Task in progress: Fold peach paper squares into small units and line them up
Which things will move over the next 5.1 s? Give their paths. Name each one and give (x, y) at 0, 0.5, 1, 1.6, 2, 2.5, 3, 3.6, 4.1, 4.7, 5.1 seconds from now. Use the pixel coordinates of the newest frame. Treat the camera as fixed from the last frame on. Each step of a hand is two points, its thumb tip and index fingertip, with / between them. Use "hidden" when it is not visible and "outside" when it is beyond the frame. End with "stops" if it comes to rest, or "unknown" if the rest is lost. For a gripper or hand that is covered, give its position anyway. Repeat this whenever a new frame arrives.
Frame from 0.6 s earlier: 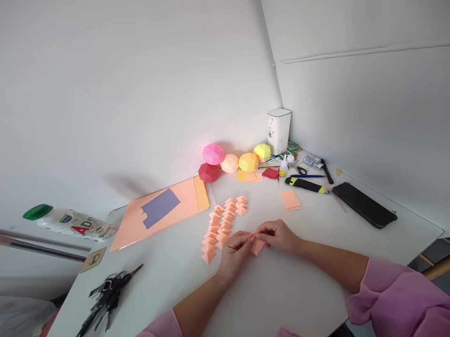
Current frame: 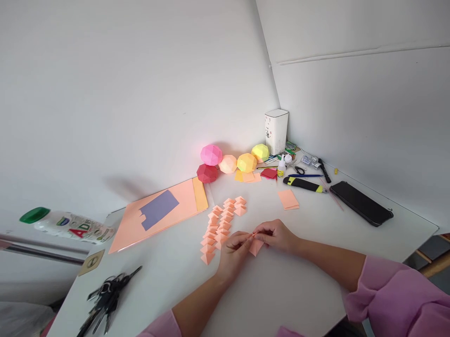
left hand: (252, 238)/(257, 239) (253, 238)/(257, 239) (253, 238)/(257, 240) (249, 236)/(255, 240) (254, 238)/(253, 245) (256, 239)/(254, 247) (251, 236)/(250, 244) (255, 238)/(252, 247) (252, 239)/(248, 247) (249, 233)/(251, 242) (248, 232)/(249, 229)
right hand: (255, 235)/(253, 237) (256, 236)/(253, 237) (255, 237)/(255, 241) (256, 237)/(258, 242) (257, 241)/(259, 243) (258, 243)/(260, 245) (260, 241)/(263, 240) (257, 240)/(259, 245) (262, 233)/(265, 239) (257, 245)/(255, 249) (260, 236)/(250, 236)

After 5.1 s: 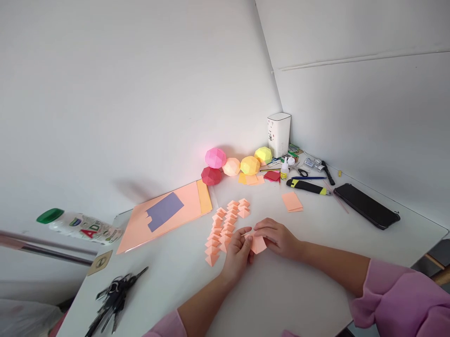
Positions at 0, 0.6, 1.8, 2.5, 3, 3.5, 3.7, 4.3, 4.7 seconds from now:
left hand: (252, 234)/(253, 231) (253, 236)/(253, 244) (257, 239)/(254, 230) (258, 239)/(255, 232) stops

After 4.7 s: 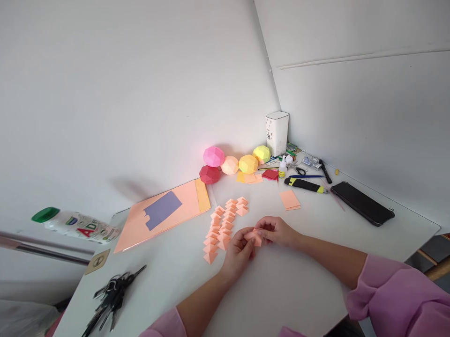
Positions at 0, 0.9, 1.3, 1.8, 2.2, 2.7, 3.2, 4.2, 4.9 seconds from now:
left hand: (256, 237)/(254, 231) (256, 237)/(254, 229) (256, 237)/(254, 229) (256, 235)/(253, 236) (254, 235)/(252, 239) (255, 236)/(253, 239) (257, 237)/(254, 243) (251, 233)/(255, 247) (247, 232)/(251, 245)
right hand: (257, 231)/(257, 232) (257, 235)/(255, 234) (257, 237)/(254, 237) (257, 238)/(254, 239) (256, 238)/(256, 239) (257, 237)/(257, 240) (258, 240)/(261, 242) (262, 236)/(261, 244) (261, 238)/(255, 237)

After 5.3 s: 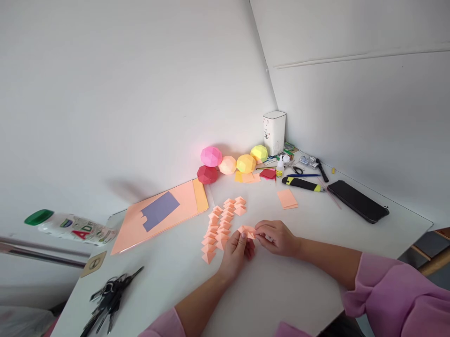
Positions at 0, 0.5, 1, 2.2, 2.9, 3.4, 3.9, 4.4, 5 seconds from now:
small folded peach paper: (247, 231) (250, 232) (249, 234) (251, 241) (252, 238) stops
left hand: (246, 231)/(249, 244) (249, 232)/(252, 245) (252, 233)/(255, 246) (252, 234)/(253, 243) (252, 236)/(257, 236) (254, 242)/(256, 232) (253, 236)/(257, 235) (255, 237)/(261, 241) (256, 239)/(262, 246)
right hand: (260, 236)/(257, 239) (262, 231)/(262, 234) (255, 240)/(255, 239) (255, 242)/(253, 249) (256, 238)/(253, 244) (254, 240)/(256, 236) (254, 238)/(258, 238) stops

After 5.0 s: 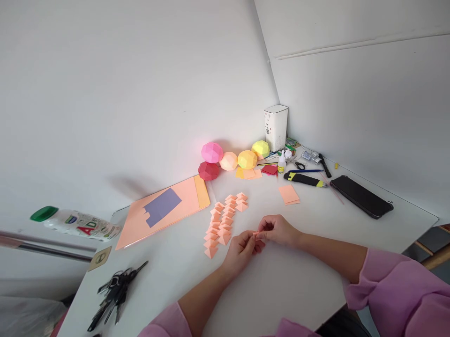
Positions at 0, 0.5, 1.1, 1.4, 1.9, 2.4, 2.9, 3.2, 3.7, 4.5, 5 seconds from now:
small folded peach paper: (256, 234) (258, 232) (259, 233) (255, 232) (254, 230) (250, 226) (253, 227) (253, 231) (251, 229) (251, 235) (252, 230)
left hand: (258, 234)/(264, 241) (259, 236)/(260, 238) (261, 236)/(261, 243) (259, 233)/(257, 240) (256, 231)/(253, 240) (253, 229)/(244, 239) (252, 228)/(253, 234) (252, 227)/(253, 230) (252, 229)/(255, 226) (250, 229)/(257, 227) (254, 230)/(260, 227)
right hand: (256, 237)/(261, 234) (256, 233)/(262, 232) (256, 234)/(261, 233) (257, 236)/(261, 237) (262, 236)/(265, 235) (263, 231)/(263, 232) (257, 231)/(260, 230) stops

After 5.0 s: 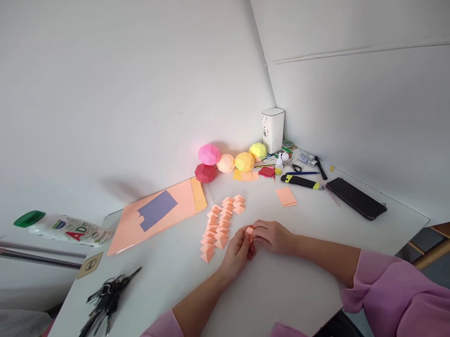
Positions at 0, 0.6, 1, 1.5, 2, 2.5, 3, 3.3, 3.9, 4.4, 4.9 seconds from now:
left hand: (251, 233)/(257, 230) (253, 237)/(255, 228) (253, 237)/(252, 225) (255, 239)/(256, 229) (252, 238)/(253, 229) (256, 234)/(256, 236) (247, 228)/(247, 233) (244, 227)/(250, 228) (250, 231)/(251, 226) (254, 237)/(253, 226) (255, 240)/(254, 225)
right hand: (255, 237)/(254, 241) (253, 237)/(257, 232) (255, 239)/(257, 239) (258, 243)/(260, 241) (259, 241)/(259, 238) (254, 231)/(258, 237) (255, 240)/(258, 237) (258, 239)/(249, 238) (254, 239)/(251, 241) (254, 234)/(257, 232) (258, 242)/(249, 225)

